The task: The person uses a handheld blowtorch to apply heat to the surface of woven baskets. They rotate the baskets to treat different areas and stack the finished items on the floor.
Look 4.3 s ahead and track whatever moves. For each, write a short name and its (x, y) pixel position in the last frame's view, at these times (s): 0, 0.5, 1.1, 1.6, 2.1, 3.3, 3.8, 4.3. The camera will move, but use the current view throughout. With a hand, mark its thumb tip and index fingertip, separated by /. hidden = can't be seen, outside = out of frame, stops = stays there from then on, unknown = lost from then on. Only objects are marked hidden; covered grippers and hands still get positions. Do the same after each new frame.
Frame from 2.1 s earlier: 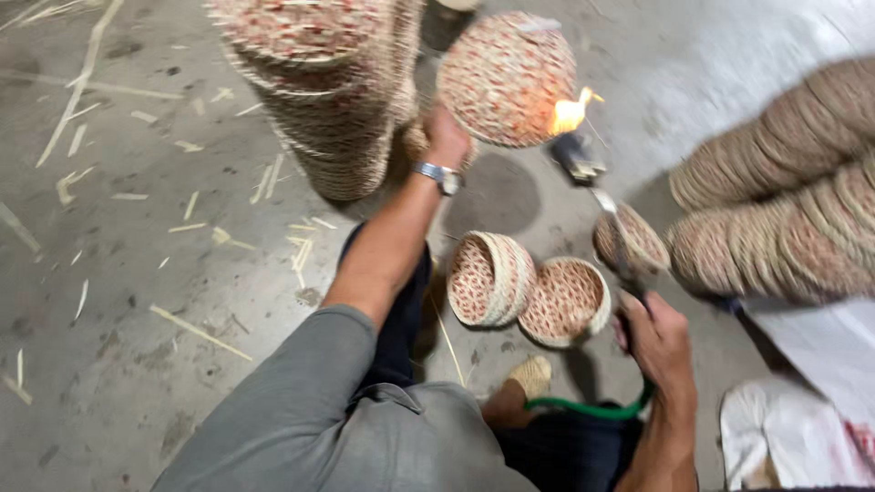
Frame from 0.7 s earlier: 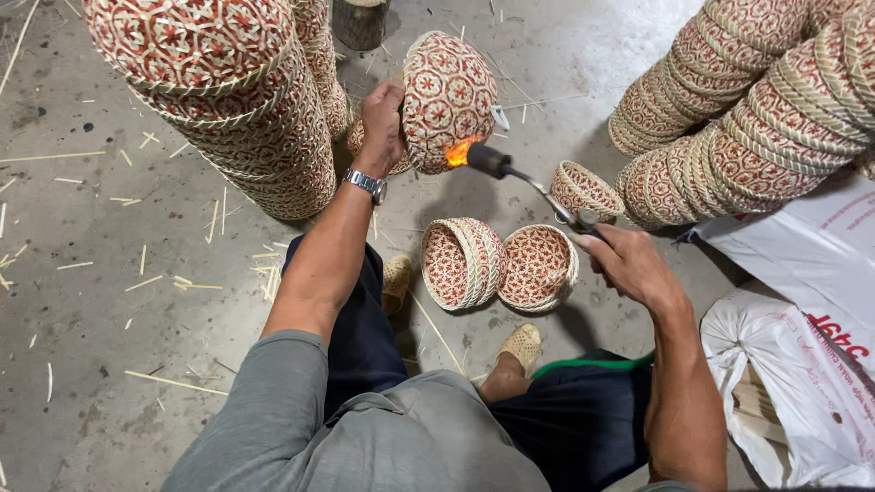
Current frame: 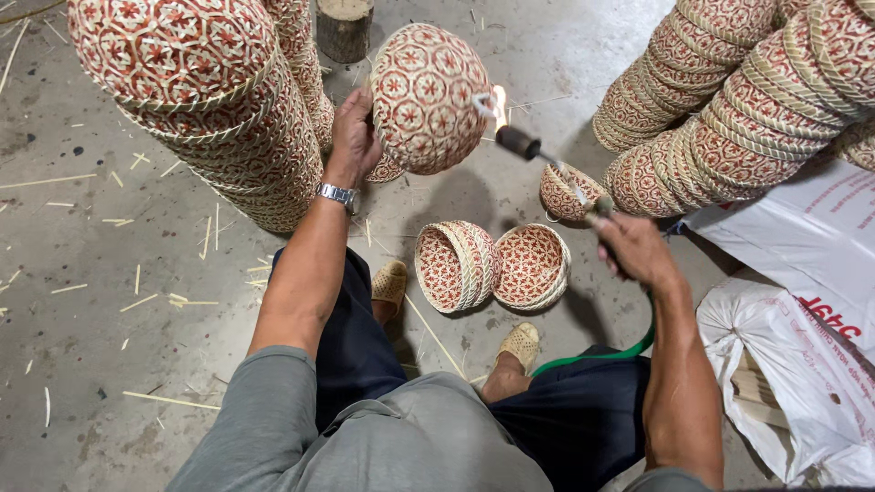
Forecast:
gas blowtorch with green hose: (563, 175) (556, 174) (558, 171) (553, 158) (543, 112) hidden hidden hidden
red-patterned woven basket with loop handle: (428, 98) (424, 105) (426, 108) (411, 94) (452, 107) (512, 221) (505, 187) (469, 100)
left hand: (367, 87)/(380, 83) (371, 88)/(387, 89) (381, 92)/(393, 100) (424, 143)/(423, 148) (454, 181)/(446, 180) (464, 180)/(453, 155) (460, 181)/(452, 183) (426, 145)/(416, 128)
right hand: (593, 222)/(596, 244) (590, 228)/(588, 246) (584, 218)/(583, 243) (589, 207)/(592, 227) (564, 159)/(567, 178) unknown

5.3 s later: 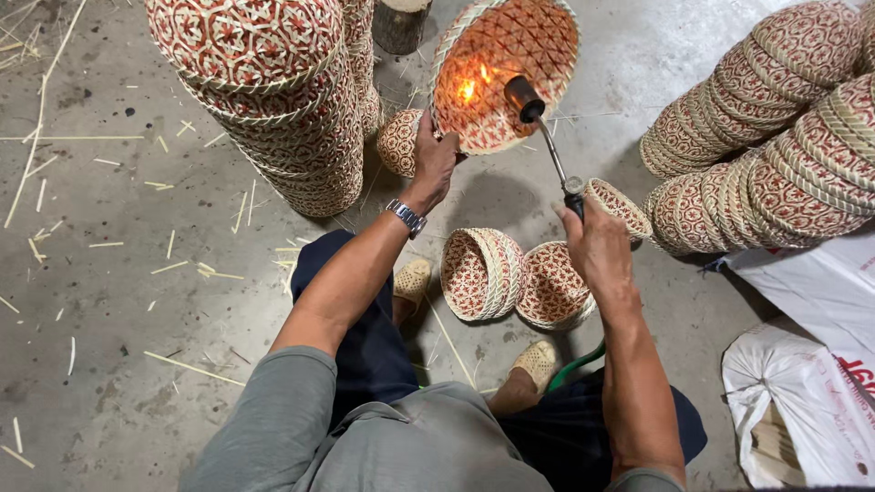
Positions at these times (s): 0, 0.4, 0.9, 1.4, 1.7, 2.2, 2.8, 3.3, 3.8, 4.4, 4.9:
gas blowtorch with green hose: (550, 148) (546, 180) (568, 157) (584, 174) (600, 161) (581, 155) (611, 179) (569, 194) (572, 167) (606, 146) (665, 144)
red-patterned woven basket with loop handle: (506, 74) (478, 66) (482, 64) (476, 67) (485, 76) (507, 93) (508, 108) (512, 137) (507, 147) (508, 224) (552, 184)
left hand: (457, 134)/(439, 101) (450, 131)/(423, 104) (454, 131)/(414, 109) (449, 127)/(426, 103) (452, 126)/(443, 111) (460, 125)/(439, 108) (455, 115)/(457, 114) (460, 123)/(458, 130) (462, 132)/(455, 131) (494, 164)/(460, 180) (496, 208)/(485, 192)
right hand: (560, 213)/(570, 216) (567, 238)/(577, 236) (570, 230)/(574, 232) (589, 243)/(590, 244) (604, 231)/(604, 239) (584, 210)/(592, 214) (616, 241)/(616, 255) (582, 239)/(594, 243) (583, 225)/(591, 232) (571, 219)/(600, 234) (616, 204)/(626, 219)

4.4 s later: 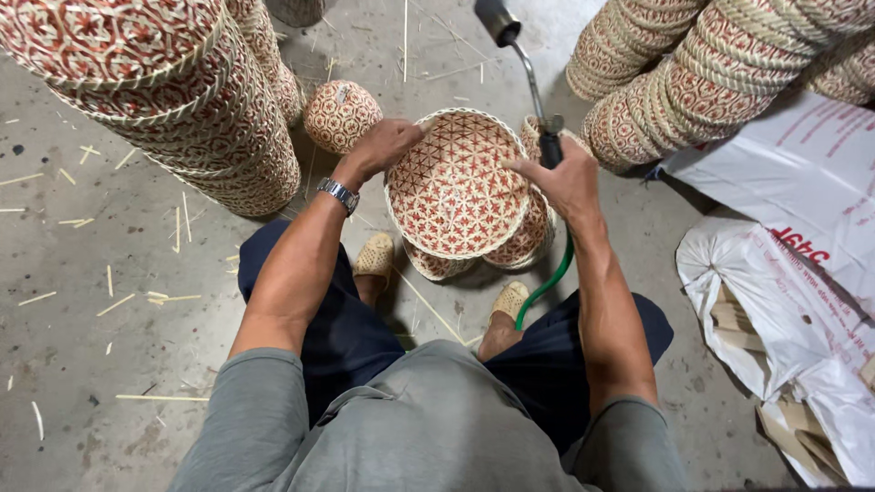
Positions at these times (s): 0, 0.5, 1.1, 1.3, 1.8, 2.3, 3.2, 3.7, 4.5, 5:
gas blowtorch with green hose: (530, 79) (589, 65) (532, 127) (482, 135) (520, 137) (551, 165) (548, 149) (467, 129) (553, 149) (573, 144)
red-patterned woven basket with loop handle: (457, 183) (490, 132) (468, 89) (471, 95) (454, 86) (417, 76) (418, 80) (456, 87) (412, 76) (404, 112)
left hand: (427, 125)/(399, 150) (439, 169)/(427, 157) (425, 114)/(419, 109) (413, 113)/(419, 114) (393, 93)/(401, 92) (360, 74)/(348, 76) (355, 82)/(364, 82) (391, 96)/(395, 86) (351, 87)/(343, 93) (344, 75)/(345, 58)
right hand: (514, 162)/(547, 170) (556, 137)/(569, 149) (539, 187)/(545, 193) (510, 190)/(515, 181) (532, 194)/(540, 200) (574, 209)/(575, 214) (574, 202)/(573, 222) (504, 175)/(509, 172) (581, 203)/(586, 210) (613, 197)/(606, 213)

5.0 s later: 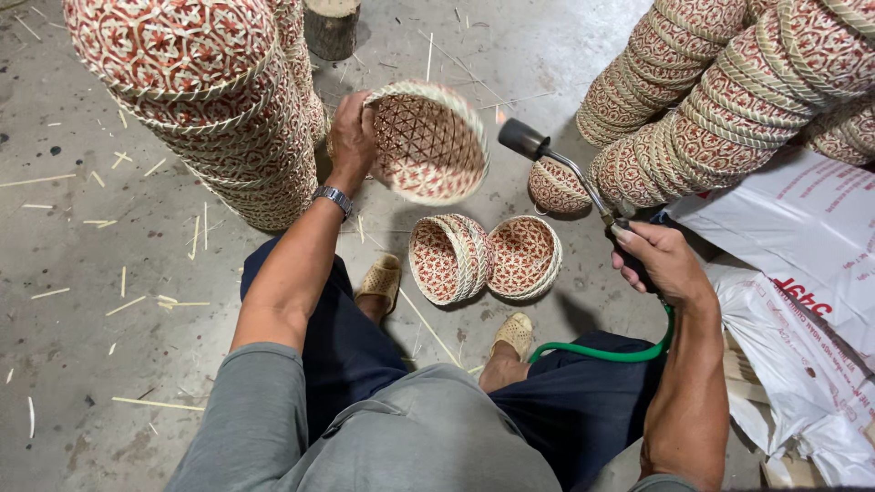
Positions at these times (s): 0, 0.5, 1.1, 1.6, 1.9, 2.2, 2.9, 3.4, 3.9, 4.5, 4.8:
gas blowtorch with green hose: (582, 182) (563, 200) (545, 207) (552, 193) (558, 191) (542, 201) (597, 142) (632, 136) (646, 169) (636, 172) (607, 150)
red-patterned woven basket with loop handle: (424, 144) (427, 158) (424, 191) (428, 168) (419, 137) (402, 118) (425, 170) (368, 136) (358, 148) (360, 136) (363, 149)
left hand: (371, 107)/(373, 92) (414, 128)/(439, 112) (420, 162)/(430, 144) (395, 150)/(403, 133) (354, 118)/(367, 109) (339, 122)/(349, 109) (377, 176)/(377, 167) (333, 148)/(340, 138) (325, 152)/(324, 159) (365, 124)/(349, 110) (384, 141)/(363, 133)
right hand: (620, 233)/(613, 248) (605, 250)/(607, 273) (584, 254)/(588, 277) (583, 234)/(584, 255) (590, 236)/(588, 253) (577, 249)/(578, 271) (609, 198)/(603, 212) (643, 201)/(636, 210) (650, 237)/(644, 243) (648, 244)/(642, 250) (627, 214)/(620, 220)

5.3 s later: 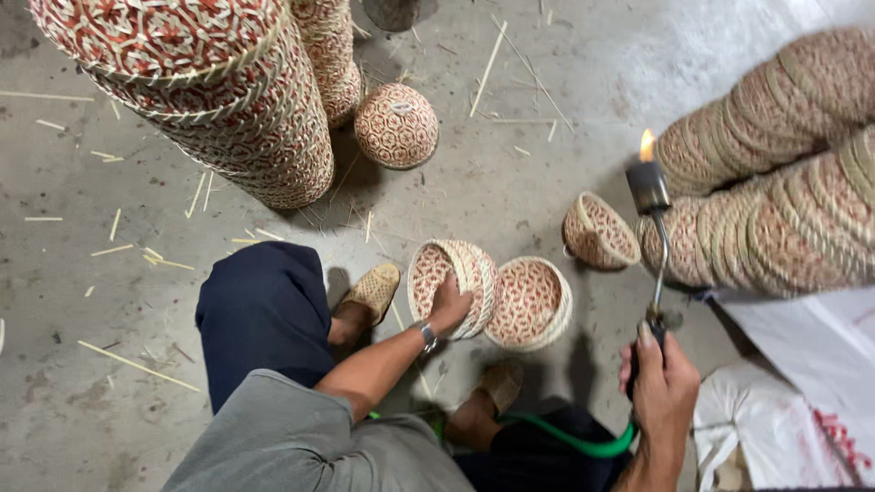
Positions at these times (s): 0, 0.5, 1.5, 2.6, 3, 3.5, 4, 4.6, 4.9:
gas blowtorch with green hose: (663, 253) (658, 307) (579, 329) (590, 296) (562, 291) (566, 299) (592, 281) (565, 273) (545, 272)
red-patterned woven basket with loop handle: (436, 284) (435, 302) (465, 211) (460, 127) (463, 115) (459, 123) (452, 174) (473, 130) (461, 126)
small nested stack of woven baskets: (473, 287) (469, 312) (471, 358) stops
left hand: (477, 290)/(461, 281) (473, 311)/(455, 310) (463, 237)/(461, 213) (384, 84)/(413, 80) (380, 91)/(414, 91) (379, 82)/(408, 87) (424, 121)/(413, 148) (439, 130)/(455, 125) (420, 119)/(439, 109)
right hand: (647, 335)/(631, 344) (639, 378)/(624, 389) (588, 396)/(586, 414) (602, 378)/(601, 401) (578, 371)/(572, 385) (585, 372)/(577, 386) (612, 357)/(607, 378) (581, 348)/(582, 365) (559, 351)/(558, 346)

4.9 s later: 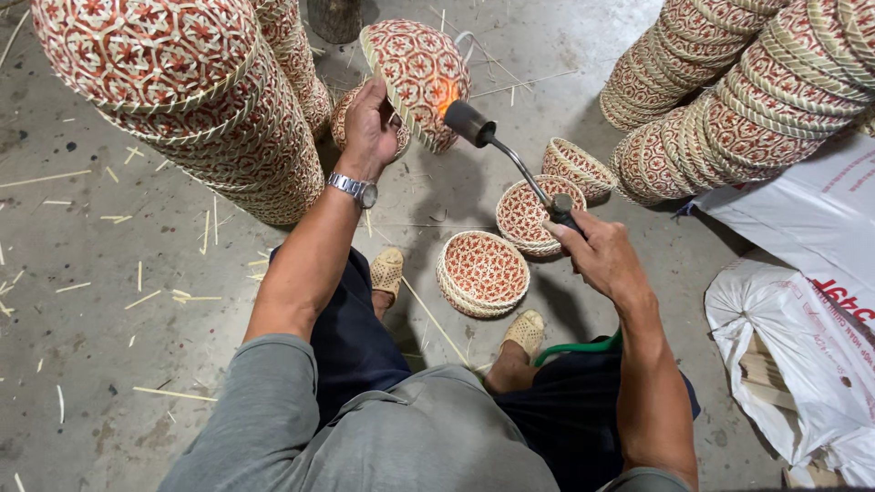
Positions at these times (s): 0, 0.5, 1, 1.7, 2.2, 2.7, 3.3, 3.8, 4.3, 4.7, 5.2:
gas blowtorch with green hose: (522, 168) (537, 177) (536, 191) (592, 161) (566, 170) (568, 150) (565, 168) (569, 144) (591, 114) (528, 76) (621, 69)
red-patterned woven basket with loop handle: (414, 82) (414, 78) (418, 65) (419, 90) (418, 82) (427, 105) (420, 94) (417, 52) (448, 69) (469, 79) (510, 131)
left hand: (376, 78)/(390, 67) (356, 76)/(372, 63) (343, 65)/(355, 53) (336, 58)/(350, 54) (343, 56)/(356, 54) (383, 77)/(397, 76) (370, 77)/(378, 74) (435, 128)/(427, 134) (444, 156)/(443, 153) (464, 163)/(462, 160) (519, 219)/(525, 200)
right hand: (555, 230)/(554, 231) (569, 226)/(574, 244) (576, 237)/(578, 255) (627, 226)/(620, 243) (610, 235)/(613, 258) (608, 205)/(614, 232) (596, 225)/(603, 246) (601, 208)/(608, 230) (616, 176)/(623, 204) (561, 142)/(571, 148) (573, 158)/(589, 171)

